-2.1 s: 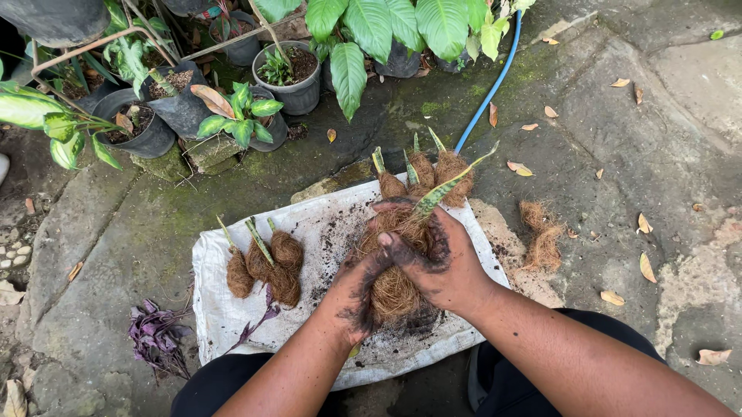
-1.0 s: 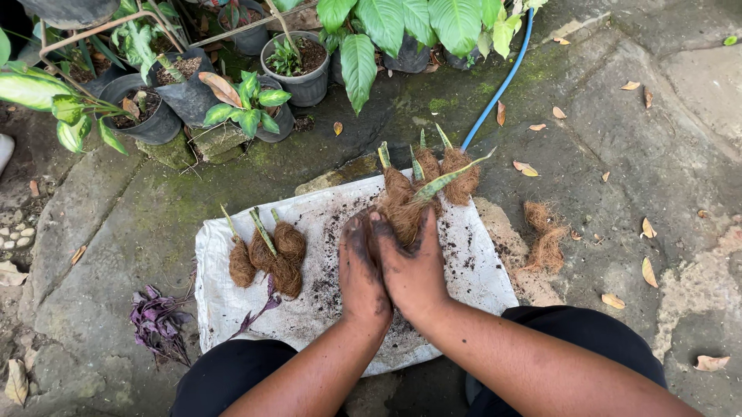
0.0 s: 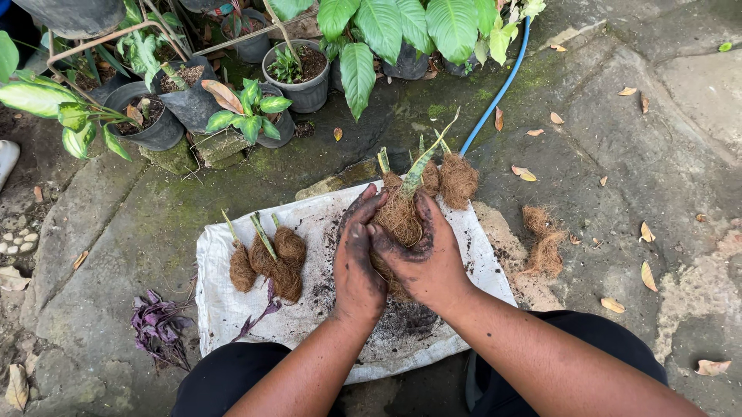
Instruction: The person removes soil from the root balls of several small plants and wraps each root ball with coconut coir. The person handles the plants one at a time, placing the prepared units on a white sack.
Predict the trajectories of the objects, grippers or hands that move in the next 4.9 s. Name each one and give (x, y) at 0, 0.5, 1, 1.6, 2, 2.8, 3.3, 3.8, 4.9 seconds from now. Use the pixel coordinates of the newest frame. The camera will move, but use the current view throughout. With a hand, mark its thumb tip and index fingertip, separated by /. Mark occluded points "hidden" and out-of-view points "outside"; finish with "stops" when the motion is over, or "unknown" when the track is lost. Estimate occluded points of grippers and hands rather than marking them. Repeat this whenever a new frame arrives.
coir-wrapped snake plant with a slender leaf: (398, 226) (376, 218) (316, 210) (316, 273) (307, 255) (304, 263) hidden hidden (283, 281)
coir-wrapped snake plant with a broad yellow-edged leaf: (427, 205) (427, 205) (427, 205) (427, 205) (427, 205) (427, 205) (420, 202) (416, 214) (368, 235)
left hand: (354, 224)/(381, 199) (343, 212)/(360, 197) (275, 206)/(300, 198) (171, 219)/(205, 210) (181, 212)/(212, 200) (222, 214)/(243, 204) (258, 204)/(283, 197) (296, 208)/(319, 208) (341, 214)/(368, 209)
right hand: (378, 239)/(404, 195) (364, 228)/(388, 197) (323, 206)/(332, 185) (307, 266)/(331, 252) (298, 261)/(307, 242) (292, 280)/(302, 247) (399, 213)/(430, 206) (412, 211)/(423, 208) (380, 256)/(389, 225)

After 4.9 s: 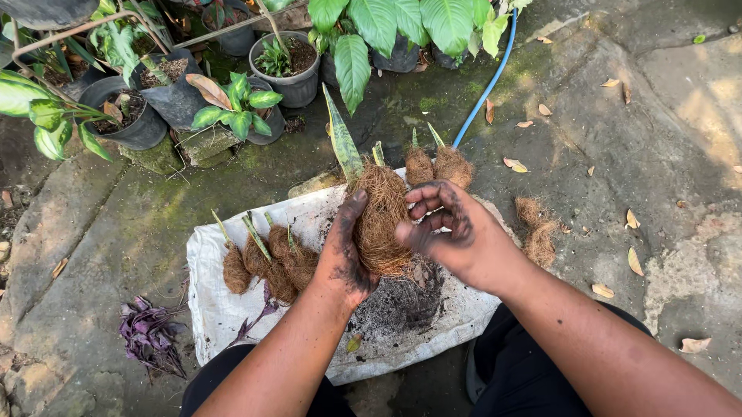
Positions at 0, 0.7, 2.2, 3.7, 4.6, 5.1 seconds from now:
coir-wrapped snake plant with a broad yellow-edged leaf: (380, 220) (383, 216) (379, 222) (406, 213) (397, 222) (395, 224)
left hand: (360, 196)/(383, 192) (382, 212)/(387, 210) (412, 249)/(394, 197) (332, 204)/(378, 189) (353, 218)/(383, 200) (340, 228)/(369, 208)
right hand: (404, 235)/(410, 206) (413, 249)/(421, 200) (388, 273)/(406, 184) (386, 211)/(400, 178) (370, 234)/(388, 201) (364, 245)/(381, 205)

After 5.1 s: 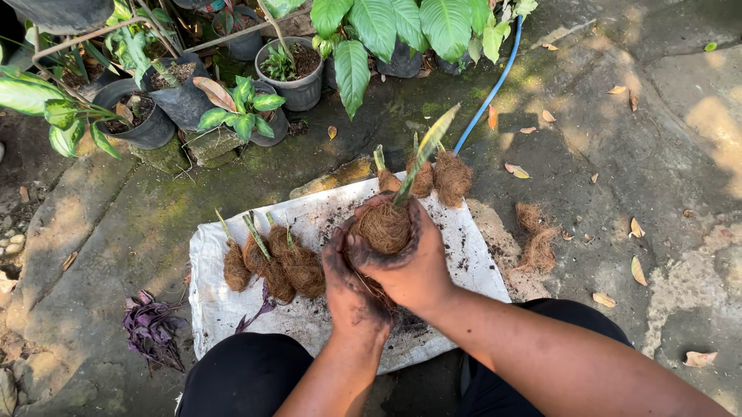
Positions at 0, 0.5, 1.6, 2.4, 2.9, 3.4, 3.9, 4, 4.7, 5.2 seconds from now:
left hand: (327, 232)/(359, 212) (339, 227)/(364, 204) (342, 225)/(371, 214) (337, 232)/(370, 209) (338, 227)/(370, 206) (331, 235)/(354, 218) (342, 235)/(358, 215) (341, 232)/(370, 220) (350, 235)/(381, 219) (348, 233)/(375, 220)
right hand: (349, 250)/(368, 210) (350, 245)/(370, 206) (348, 265)/(358, 205) (353, 263)/(372, 203) (349, 256)/(367, 210) (350, 263)/(365, 206) (354, 266)/(367, 206) (352, 276)/(360, 210) (367, 281)/(366, 216) (360, 272)/(363, 213)

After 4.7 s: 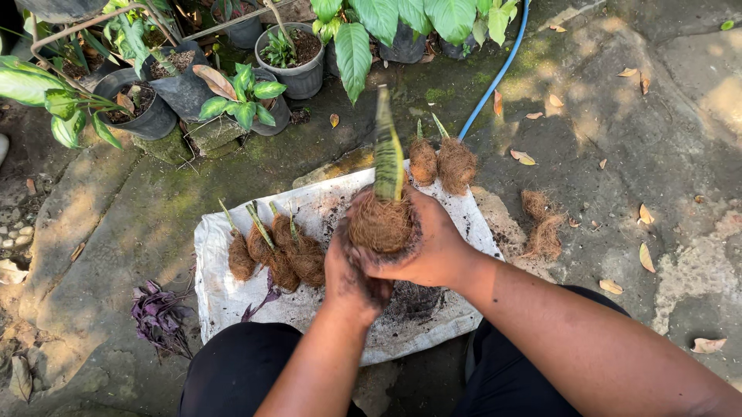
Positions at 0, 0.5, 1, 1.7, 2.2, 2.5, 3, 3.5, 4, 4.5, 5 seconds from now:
left hand: (349, 222)/(379, 205) (346, 219)/(373, 206) (348, 218)/(368, 204) (346, 222)/(361, 215) (345, 222)/(366, 205) (347, 234)/(380, 224) (348, 217)/(379, 211) (345, 226)/(374, 207) (349, 229)/(365, 212) (343, 224)/(372, 208) (351, 218)/(372, 202)
right hand: (364, 266)/(363, 201) (357, 257)/(359, 197) (348, 261)/(358, 202) (345, 252)/(359, 190) (348, 257)/(358, 201) (365, 273)/(361, 217) (365, 278)/(361, 215) (355, 265)/(361, 211) (351, 261)/(361, 206) (350, 257)/(364, 200) (350, 258)/(358, 199)

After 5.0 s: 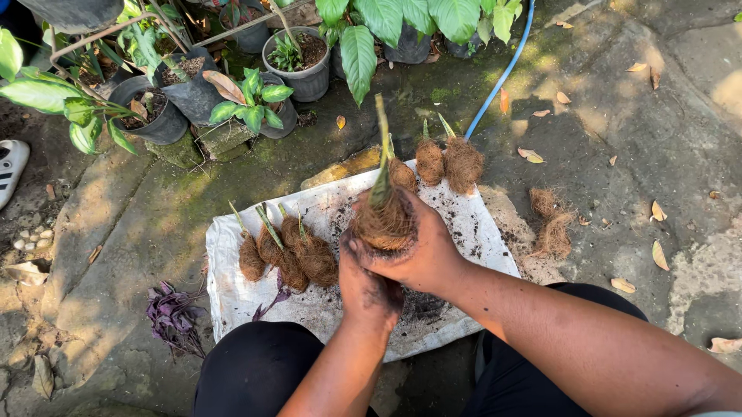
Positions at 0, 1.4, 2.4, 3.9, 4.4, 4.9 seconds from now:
left hand: (359, 217)/(380, 201) (344, 227)/(371, 206) (344, 225)/(373, 201) (353, 216)/(388, 213) (357, 212)/(390, 208) (365, 222)/(393, 215)
right hand: (359, 256)/(366, 198) (355, 260)/(365, 207) (359, 262)/(371, 208) (375, 271)/(366, 207) (377, 277)/(373, 203) (378, 282)/(367, 209)

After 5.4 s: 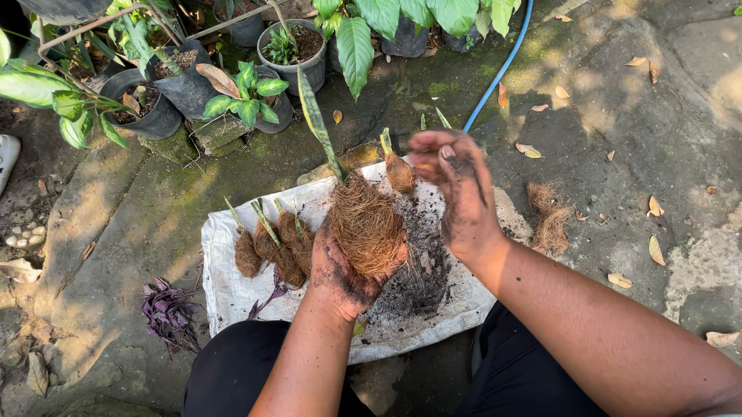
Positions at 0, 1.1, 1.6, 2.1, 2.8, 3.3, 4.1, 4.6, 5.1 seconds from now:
coir-wrapped snake plant with a broad yellow-edged leaf: (366, 226) (398, 222) (368, 228) (353, 224) (322, 250) (294, 269) (314, 256) stops
large shaggy coir-wrapped plant: (458, 161) (458, 161) (458, 161) (458, 161) (458, 161) (458, 161) (458, 161) (458, 145) (479, 156)
left hand: (340, 203)/(374, 198) (325, 215)/(376, 204) (335, 215)/(368, 200) (309, 213)/(361, 202) (210, 248)/(234, 228) (191, 245)/(213, 229) (265, 235)/(288, 228) (344, 244)/(357, 246) (348, 244)/(365, 249)
right hand: (446, 149)/(424, 138) (388, 211)/(388, 185) (359, 259)/(356, 200) (343, 258)/(363, 189) (333, 265)/(348, 225) (298, 295)/(322, 266) (390, 248)/(402, 248) (446, 167)/(474, 127) (470, 151)/(502, 149)

